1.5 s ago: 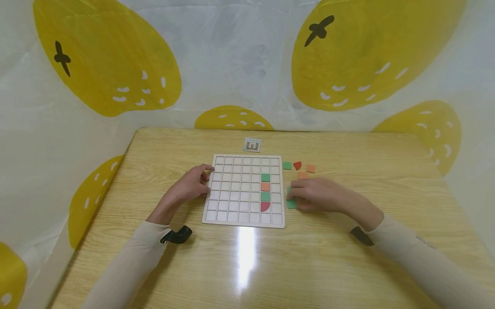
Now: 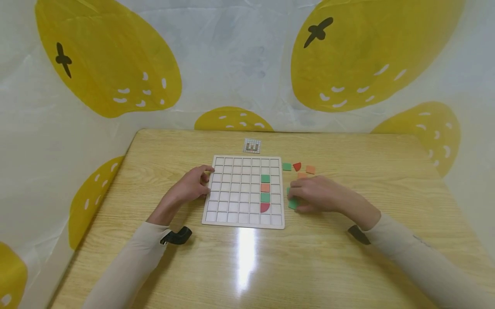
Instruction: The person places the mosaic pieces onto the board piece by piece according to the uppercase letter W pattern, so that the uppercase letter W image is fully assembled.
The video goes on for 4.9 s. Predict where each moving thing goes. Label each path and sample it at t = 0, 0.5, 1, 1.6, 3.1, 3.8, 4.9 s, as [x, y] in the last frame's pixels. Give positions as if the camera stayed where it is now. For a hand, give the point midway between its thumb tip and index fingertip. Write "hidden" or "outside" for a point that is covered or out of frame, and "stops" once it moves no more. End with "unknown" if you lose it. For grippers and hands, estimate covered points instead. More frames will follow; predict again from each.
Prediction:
green square mosaic tile: [293, 204] [293, 201] [288, 198] [276, 196] [256, 202] [255, 206] [255, 207]
right hand: [299, 207] [299, 205] [294, 200] [282, 198] [262, 205] [261, 209] [270, 205]

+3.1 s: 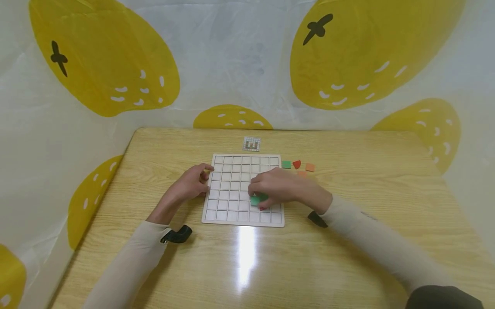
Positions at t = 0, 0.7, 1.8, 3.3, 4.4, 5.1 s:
right hand: [262, 204] [260, 208] [270, 203] [300, 190] [307, 188] [305, 187]

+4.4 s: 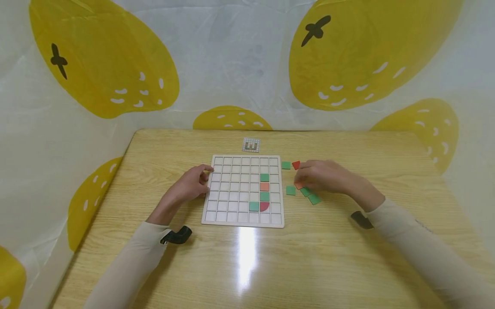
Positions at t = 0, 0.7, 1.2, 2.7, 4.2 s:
orange square mosaic tile: [299, 185] [299, 186] [297, 185] [297, 183] [277, 183]
right hand: [306, 188] [305, 188] [303, 186] [304, 185] [282, 185]

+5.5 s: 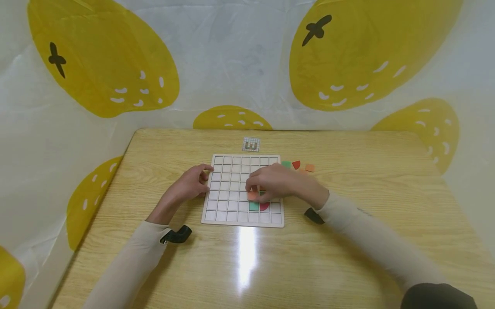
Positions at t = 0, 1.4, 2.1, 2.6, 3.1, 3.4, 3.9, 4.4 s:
orange square mosaic tile: [252, 197] [243, 206] stops
right hand: [258, 197] [257, 199] [287, 189] [295, 192] [299, 193] [300, 193] [299, 190] [298, 190]

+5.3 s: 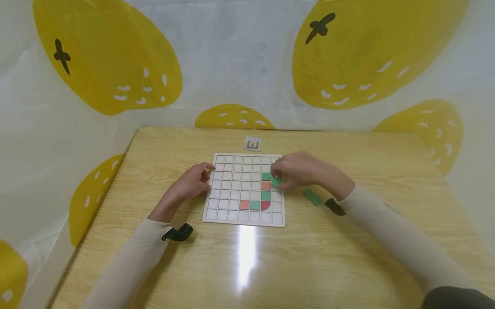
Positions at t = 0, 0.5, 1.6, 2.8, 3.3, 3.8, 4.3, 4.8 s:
green square mosaic tile: [276, 182] [263, 181] [247, 192] stops
right hand: [283, 184] [268, 184] [252, 192] [262, 187] [282, 179] [295, 175] [303, 172] [311, 175]

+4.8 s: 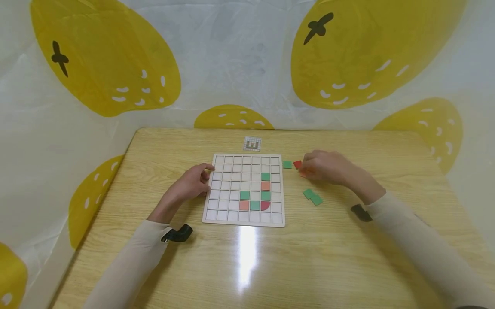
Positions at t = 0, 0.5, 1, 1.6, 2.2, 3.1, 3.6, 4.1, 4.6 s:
orange square mosaic tile: [303, 172] [300, 176] [301, 177] [300, 178] [298, 176] [281, 174] [268, 176] [256, 179] [250, 183]
right hand: [310, 176] [308, 177] [308, 180] [309, 179] [307, 178] [287, 175] [273, 176] [263, 181] [255, 183]

